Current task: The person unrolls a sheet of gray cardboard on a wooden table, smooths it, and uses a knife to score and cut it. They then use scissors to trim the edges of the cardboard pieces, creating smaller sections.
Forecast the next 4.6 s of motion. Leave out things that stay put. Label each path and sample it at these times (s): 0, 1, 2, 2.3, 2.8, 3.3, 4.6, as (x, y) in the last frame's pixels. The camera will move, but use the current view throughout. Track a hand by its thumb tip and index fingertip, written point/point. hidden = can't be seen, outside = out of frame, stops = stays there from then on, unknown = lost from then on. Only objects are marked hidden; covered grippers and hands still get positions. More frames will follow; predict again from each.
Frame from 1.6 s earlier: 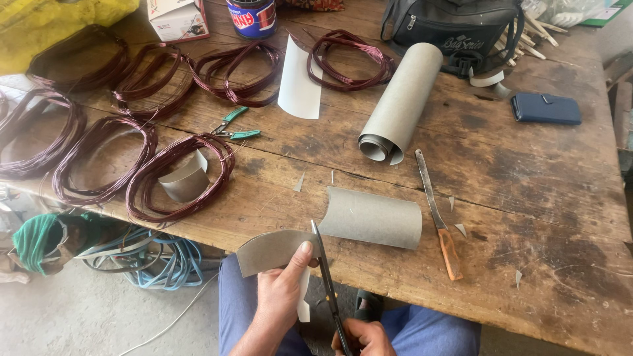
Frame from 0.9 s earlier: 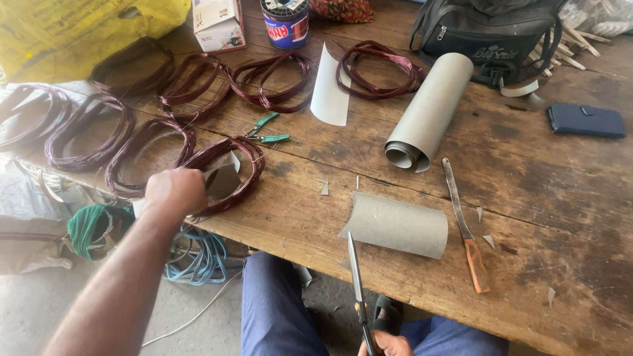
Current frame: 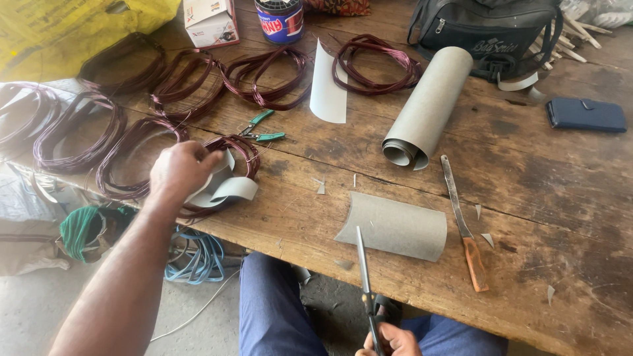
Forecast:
black-handled scissors: (367, 297) (451, 252) (444, 250) stops
curled gray cardboard sheet: (396, 226) (373, 232) (314, 204) (334, 207) (362, 222) (345, 286) (389, 246)
small white template strip: hidden (316, 278) (296, 280) (303, 277) (314, 271) (317, 261) (347, 262)
left hand: (221, 156)/(207, 160) (341, 242)/(329, 253) (295, 239)/(287, 243) (316, 230)/(308, 207) (304, 224)/(310, 229) (286, 222)/(313, 231) (338, 247)/(343, 256)
right hand: (361, 351)/(374, 353) (447, 297)/(464, 278) (361, 272)/(359, 274) (353, 250)/(360, 241) (361, 253)/(359, 246) (335, 289)/(341, 271) (360, 280)/(349, 283)

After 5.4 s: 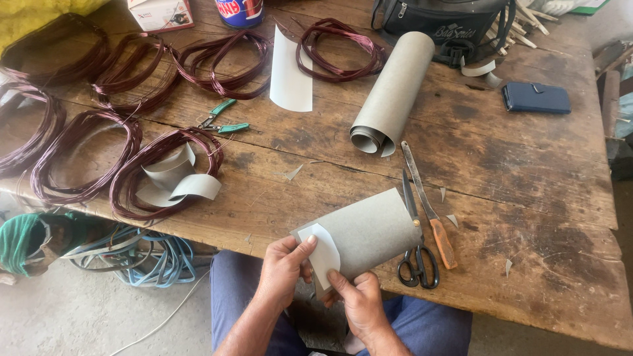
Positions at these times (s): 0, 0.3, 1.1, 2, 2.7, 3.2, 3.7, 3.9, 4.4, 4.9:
black-handled scissors: (417, 239) (417, 239) (417, 239) (414, 235) (366, 303) (316, 287) (315, 284) (314, 285) (310, 287) (305, 278)
curled gray cardboard sheet: (363, 233) (363, 233) (356, 236) (332, 204) (327, 201) (339, 218) stops
small white template strip: (322, 253) (323, 253) (317, 253) (294, 218) (290, 214) (301, 228) (303, 233) (301, 234) stops
left hand: (313, 237)/(319, 247) (312, 237)/(318, 248) (303, 235)/(315, 241) (278, 199)/(286, 203) (273, 196)/(280, 207) (283, 206)/(288, 215) (286, 212)/(292, 220) (285, 213)/(292, 218) (286, 215)/(291, 222) (282, 210)/(288, 219)
right hand: (332, 272)/(325, 273) (331, 272)/(325, 274) (324, 274)/(319, 278) (405, 279)/(422, 262) (360, 322)/(364, 332) (325, 338)/(329, 322) (328, 339)/(333, 329) (321, 342)/(335, 338) (317, 340)/(332, 342) (313, 322)/(323, 322)

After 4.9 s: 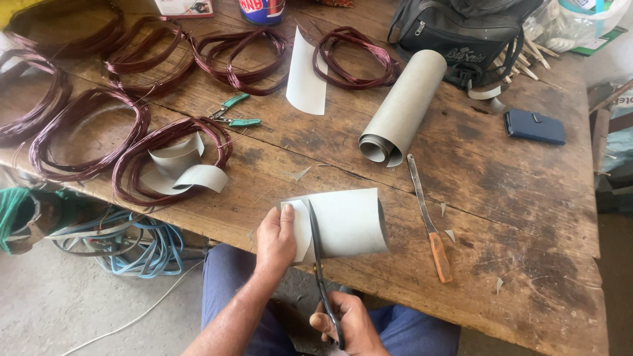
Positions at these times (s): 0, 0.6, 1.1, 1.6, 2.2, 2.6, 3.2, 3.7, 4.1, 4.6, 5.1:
black-handled scissors: (319, 274) (323, 272) (334, 257) (335, 257) (332, 262) (333, 259) (324, 270) (322, 272) (322, 274) (325, 277) (323, 281)
curled gray cardboard sheet: (342, 223) (347, 215) (367, 221) stops
small white template strip: (301, 229) (308, 224) (315, 229) (315, 239) (314, 242) (310, 244) (310, 211) stops
curved gray cardboard strip: hidden hidden hidden (308, 213) (306, 216) (303, 216) (291, 188) (292, 189) (293, 187) stops
left hand: (288, 207)/(292, 216) (295, 199)/(298, 211) (306, 205)/(309, 216) (312, 216)/(313, 222) (311, 218)/(312, 226) (306, 217)/(306, 227) (291, 192)/(303, 202) (293, 192)/(305, 199) (292, 192)/(306, 199) (297, 189)/(311, 199) (298, 189)/(311, 196)
right hand: (312, 320)/(318, 321) (312, 318)/(320, 319) (328, 300)/(328, 303) (335, 307)/(335, 304) (329, 309)/(330, 313) (332, 311)/(337, 313) (305, 324)/(313, 309) (306, 325)/(311, 311) (306, 324)/(312, 318) (314, 333)/(314, 326) (320, 338)/(318, 334)

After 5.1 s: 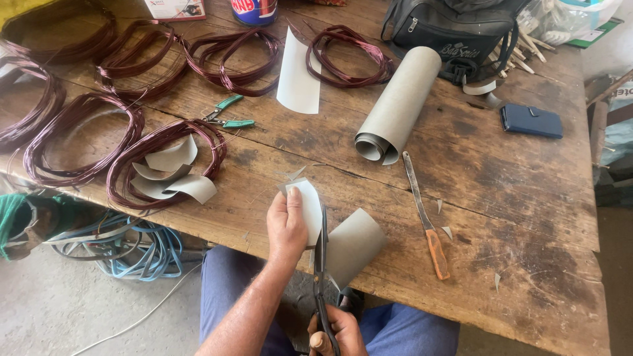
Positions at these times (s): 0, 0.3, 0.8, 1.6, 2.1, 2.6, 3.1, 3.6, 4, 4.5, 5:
black-handled scissors: (319, 282) (352, 261) (354, 233) (372, 243) (319, 292) (316, 287) (314, 289) (312, 290) (314, 278) (314, 283) (319, 275)
small white template strip: (310, 210) (310, 219) (317, 311) (321, 251) (295, 226) (298, 229) (296, 230) (296, 232) (302, 237) (301, 240) (309, 246)
curved gray cardboard strip: (292, 185) (296, 191) (304, 206) (319, 231) (298, 208) (301, 209) (301, 209) (301, 208) (307, 211) (308, 213) (317, 226)
left hand: (293, 190)/(307, 197) (298, 199)/(307, 209) (341, 292)/(327, 286) (303, 231)/(315, 241) (281, 193)/(286, 208) (286, 198)/(286, 215) (285, 200)/(286, 216) (283, 200)/(285, 216) (292, 207)/(296, 223) (290, 209)/(293, 226) (298, 212)/(299, 232)
right hand: (317, 339)/(316, 335) (335, 312)/(331, 303) (344, 294)/(342, 275) (329, 282)/(338, 265) (326, 317)/(316, 334) (315, 335)/(318, 334) (307, 345)/(321, 339) (308, 351)/(320, 346) (310, 343)/(319, 340) (304, 343)/(318, 344) (308, 335)/(318, 331)

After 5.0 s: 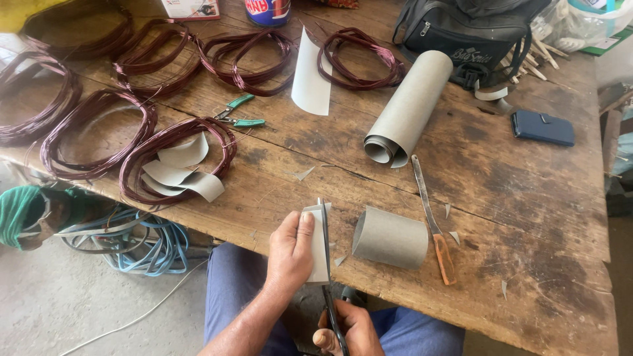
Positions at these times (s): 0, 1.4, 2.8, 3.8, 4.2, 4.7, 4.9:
black-handled scissors: (327, 277) (314, 282) (340, 276) (372, 274) (391, 274) (392, 270) (392, 283)
small white template strip: (318, 247) (248, 280) (184, 213) (159, 150) (92, 184) (119, 160) (134, 140)
curved gray cardboard strip: (325, 227) (258, 280) (193, 215) (157, 198) stops
left hand: (308, 214)/(308, 233) (264, 251)/(271, 245) (189, 190)/(186, 182) (169, 128)/(157, 122) (68, 158)/(81, 158) (97, 135)/(104, 139) (115, 119)/(117, 124)
right hand: (317, 337)/(326, 333) (344, 336)/(348, 324) (346, 326)/(355, 316) (368, 326)/(382, 321) (380, 323)/(392, 316) (382, 318)/(394, 314) (380, 327)/(391, 323)

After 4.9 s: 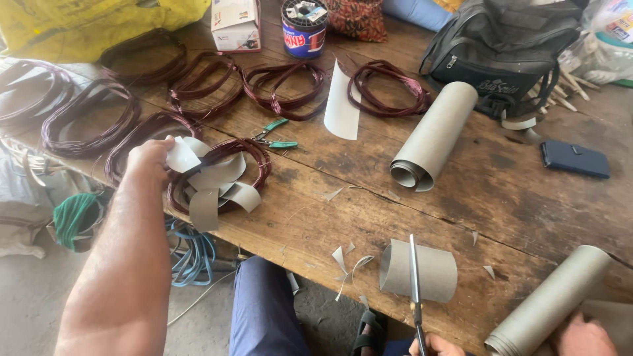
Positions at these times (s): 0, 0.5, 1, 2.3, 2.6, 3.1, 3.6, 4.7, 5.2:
black-handled scissors: (416, 308) (403, 305) (411, 295) (409, 288) (448, 274) (475, 270) (463, 257) stops
curled gray cardboard sheet: (419, 271) (419, 271) (419, 271) (419, 271) (419, 271) (419, 271) (390, 266) (405, 259) (413, 252)
small white template strip: (183, 155) (190, 189) (218, 247) (236, 224) (366, 300) (404, 287) (361, 292) (376, 269) (386, 278)
left hand: (169, 137)/(170, 141) (203, 164)/(201, 166) (202, 229)/(200, 231) (232, 209)/(231, 213) (369, 279)/(363, 280) (412, 266)/(403, 267) (367, 264)/(364, 269) (370, 244)/(368, 248) (376, 255)/(374, 264)
right hand: (403, 353)/(415, 350) (399, 353)/(412, 351) (397, 344)/(408, 340) (400, 337)/(406, 328) (423, 316)/(434, 315) (454, 305)/(483, 304) (409, 288)/(396, 296) (401, 285)/(394, 280) (423, 280)/(410, 277)

